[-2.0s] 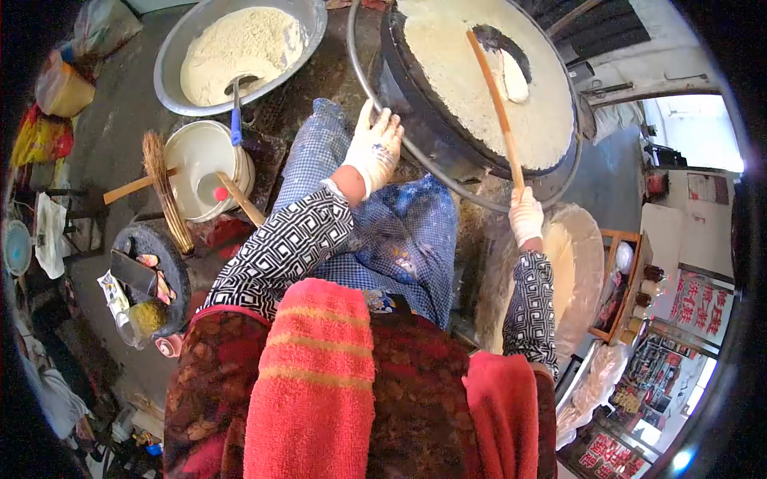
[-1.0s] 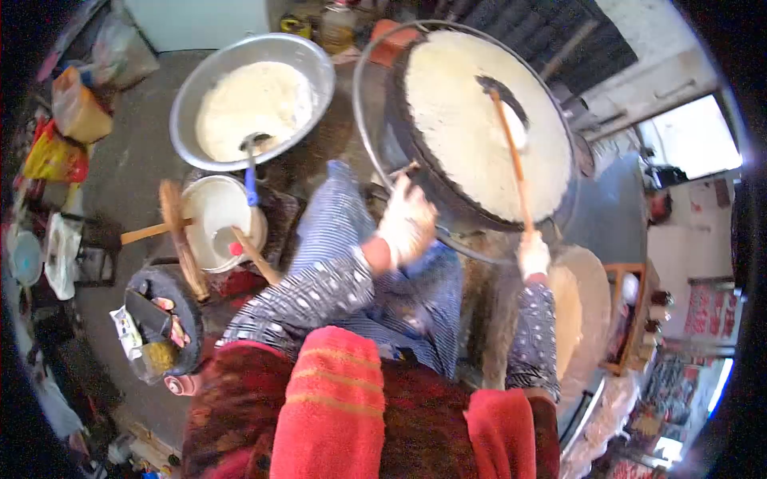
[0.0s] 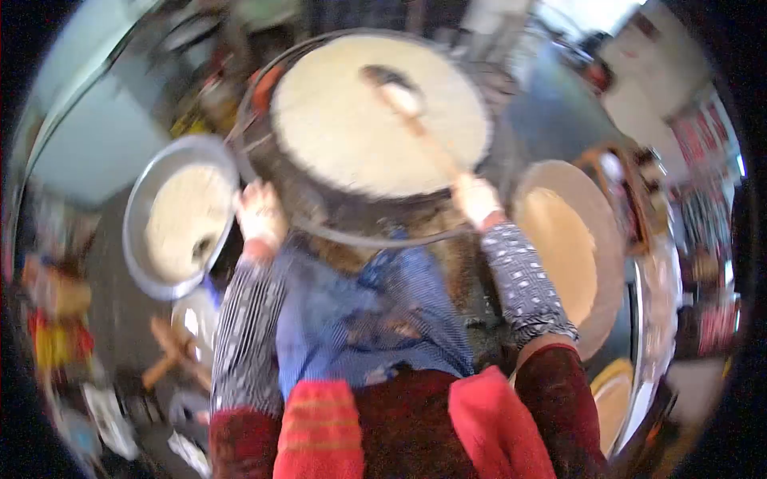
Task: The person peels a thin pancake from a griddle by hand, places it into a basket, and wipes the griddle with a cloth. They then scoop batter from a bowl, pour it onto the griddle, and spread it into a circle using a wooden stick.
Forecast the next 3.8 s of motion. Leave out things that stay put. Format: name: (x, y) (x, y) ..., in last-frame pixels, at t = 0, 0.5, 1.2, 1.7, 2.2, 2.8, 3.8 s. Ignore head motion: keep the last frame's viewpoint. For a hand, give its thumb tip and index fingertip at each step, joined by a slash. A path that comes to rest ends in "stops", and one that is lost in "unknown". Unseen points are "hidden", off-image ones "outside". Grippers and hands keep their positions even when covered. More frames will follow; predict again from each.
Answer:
short wooden spreading stick: (415, 127) (431, 133) (412, 142) (443, 131) (426, 127) (447, 165) (381, 164)
left hand: (278, 208)/(270, 185) (333, 253)/(320, 226) (319, 218)/(312, 198) (344, 251)/(339, 238) (270, 217)/(271, 210) (340, 247)/(335, 241) (219, 294)/(200, 281)
right hand: (458, 187)/(464, 187) (467, 191)/(472, 196) (469, 199)/(477, 199) (484, 191)/(492, 194) (465, 182)/(474, 188) (458, 201)/(456, 190) (393, 207)/(391, 197)

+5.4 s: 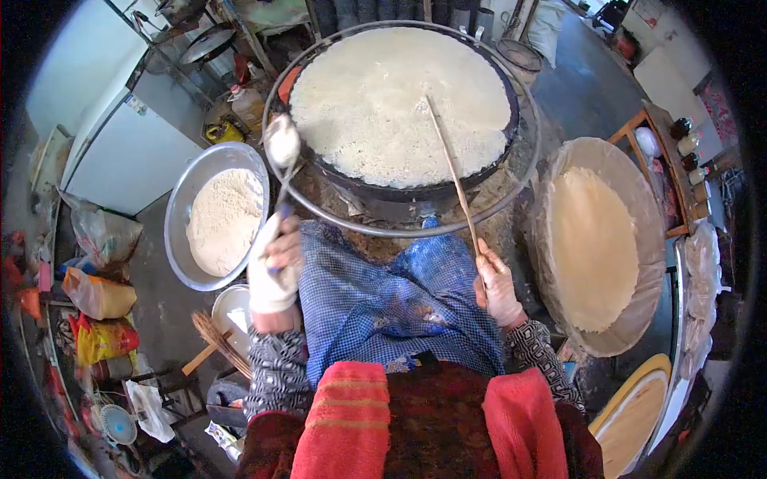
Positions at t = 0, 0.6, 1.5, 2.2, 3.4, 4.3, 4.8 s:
short wooden spreading stick: (453, 172) (461, 160) (471, 144) (457, 128) (395, 155) (381, 174) (477, 99)
metal ladle with blue handle: (285, 177) (224, 255) (231, 261) stops
left hand: (270, 220)/(281, 219) (232, 258)/(229, 252) (430, 275)/(423, 251) (315, 210)/(307, 189) (380, 232)/(363, 221) (423, 247)/(414, 223) (329, 220)/(326, 216)
right hand: (482, 259)/(476, 245) (500, 182)/(499, 168) (470, 206)/(474, 190) (465, 195)/(469, 179) (432, 219)/(430, 206) (430, 243)/(426, 221) (512, 155)/(512, 140)

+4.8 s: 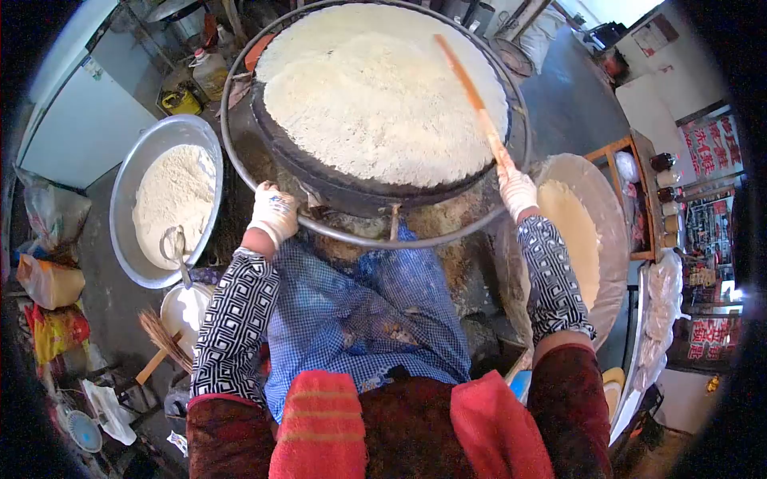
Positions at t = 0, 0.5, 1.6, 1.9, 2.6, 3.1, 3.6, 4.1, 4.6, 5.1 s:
short wooden spreading stick: (475, 102) (458, 110) (191, 324) (191, 324) hidden hidden hidden hidden hidden hidden
long flat wooden stick: hidden hidden (212, 362) (208, 372) (520, 151) (527, 205) (428, 210) (461, 186) (350, 179) (370, 213)
round rotating griddle with ring handle: (379, 110) (367, 114) (332, 135) (332, 135) (393, 111) (385, 110) (385, 110) (385, 110) (385, 110) (398, 105)
left hand: (290, 219)/(287, 214) (284, 214)/(282, 210) (371, 329)/(375, 307) (371, 318)/(376, 300) (323, 237)/(302, 224) (530, 283)/(552, 241) (394, 188)/(398, 143) (449, 196)/(447, 135) (325, 154)/(324, 133) (296, 220)/(283, 209)
right hand: (500, 167)/(502, 150) (479, 177)/(480, 170) (248, 355)/(232, 337) (290, 374)/(281, 343) (490, 295)/(473, 281) (512, 327)/(523, 306) (446, 306)/(438, 286) (451, 323)/(458, 295) (385, 286)/(380, 264) (385, 281)/(384, 251)

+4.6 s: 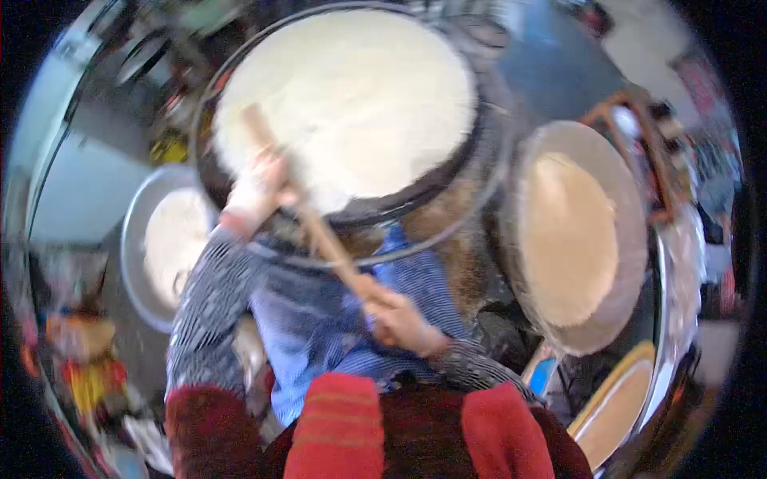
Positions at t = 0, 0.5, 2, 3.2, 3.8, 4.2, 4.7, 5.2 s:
long flat wooden stick: (307, 213) (300, 240) (294, 205) (294, 217) (270, 205) (362, 241) (432, 233) (318, 235)
round rotating griddle with ring handle: (348, 120) (363, 112) (344, 124) (344, 124) (343, 127) (352, 122) stops
left hand: (288, 187)/(283, 167) (279, 253)/(265, 245) (280, 179)/(261, 142) (277, 186)/(257, 155) (304, 261)/(295, 250) (372, 286)/(359, 242) (423, 205)/(414, 159) (297, 208)/(282, 175)
right hand: (367, 308)/(362, 284) (362, 305)/(357, 275) (351, 275)/(343, 257) (354, 290)/(344, 270) (330, 276)/(330, 255) (436, 352)/(432, 330) (471, 326)/(450, 309) (394, 310)/(382, 294)

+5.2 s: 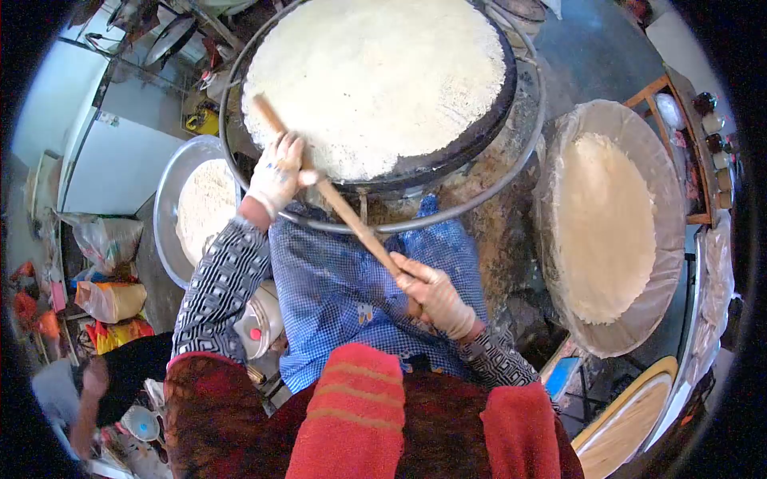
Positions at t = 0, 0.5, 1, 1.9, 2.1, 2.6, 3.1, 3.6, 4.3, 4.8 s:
long flat wooden stick: (332, 198) (480, 165) (352, 164) (479, 160) (267, 242) hidden hidden hidden hidden hidden
blue scraper: (561, 376) (561, 376) (561, 376) (561, 376) (561, 376) (561, 376) (561, 376) (549, 363) (352, 181) (357, 170)
round rotating griddle with ring handle: (379, 93) (379, 93) (379, 93) (379, 93) (379, 93) (379, 93) (379, 93) (379, 93) (379, 93) (384, 67)
left hand: (316, 172)/(300, 139) (476, 138)/(473, 90) (331, 142)/(314, 102) (397, 255)/(380, 246) (438, 309)/(433, 289) (375, 304)/(378, 297) (380, 282)/(380, 278) (390, 286)/(392, 281) (306, 236)/(308, 216) (267, 168)/(266, 156)
right hand: (405, 280)/(395, 263) (488, 269)/(486, 248) (389, 243)/(385, 221) (479, 189)/(482, 167) (355, 284)/(348, 260) (230, 426)/(206, 377) (519, 347)/(544, 339) (528, 372)/(553, 373) (388, 177)/(391, 176) (374, 157)/(377, 158)

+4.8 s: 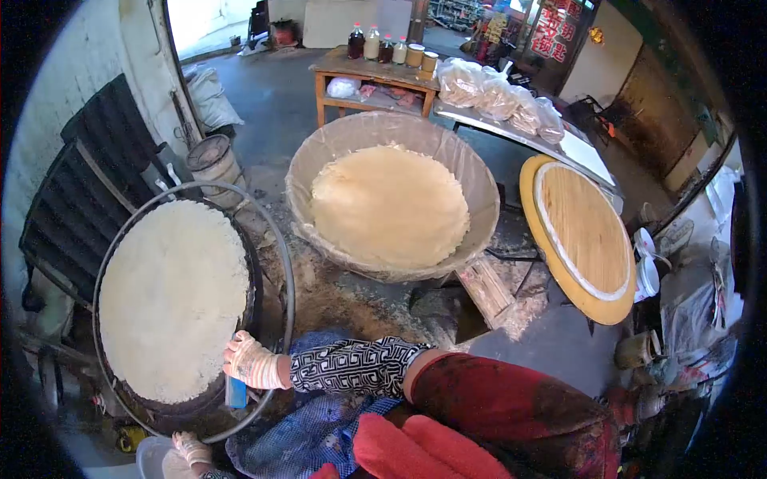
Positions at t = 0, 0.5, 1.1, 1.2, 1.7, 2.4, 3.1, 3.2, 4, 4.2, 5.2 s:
blue scraper: (237, 389) (215, 369) (221, 360) (219, 361) (217, 368) (214, 367) (200, 383) (197, 391) (168, 407) (160, 393) (154, 380)
round rotating griddle with ring handle: (182, 305) (191, 325) (191, 325) (191, 325) (187, 323) (170, 343) (170, 348) (170, 344) stops
large thin pale pancake: (173, 299) (173, 299) (173, 299) (173, 299) (173, 299) (173, 299) (154, 319) (152, 325) (144, 320) (151, 301) (158, 283)
left hand: (206, 440)/(195, 434) (336, 378)/(326, 379) (339, 403)/(332, 402) (307, 410)/(301, 408) (172, 441)/(154, 432) (283, 370)/(271, 376) (184, 462)/(176, 461) (180, 460)/(166, 457) (334, 394)/(317, 389) (213, 449)/(205, 449) (341, 399)/(337, 403)
right hand: (235, 373)/(237, 371) (217, 346)/(214, 345) (218, 341)/(216, 341) (215, 341)/(213, 341) (210, 353)/(210, 351) (215, 349)/(210, 349) (208, 360)/(194, 372) (200, 372)/(192, 378) (178, 389)/(169, 389) (177, 376)/(166, 377) (170, 366)/(167, 361)

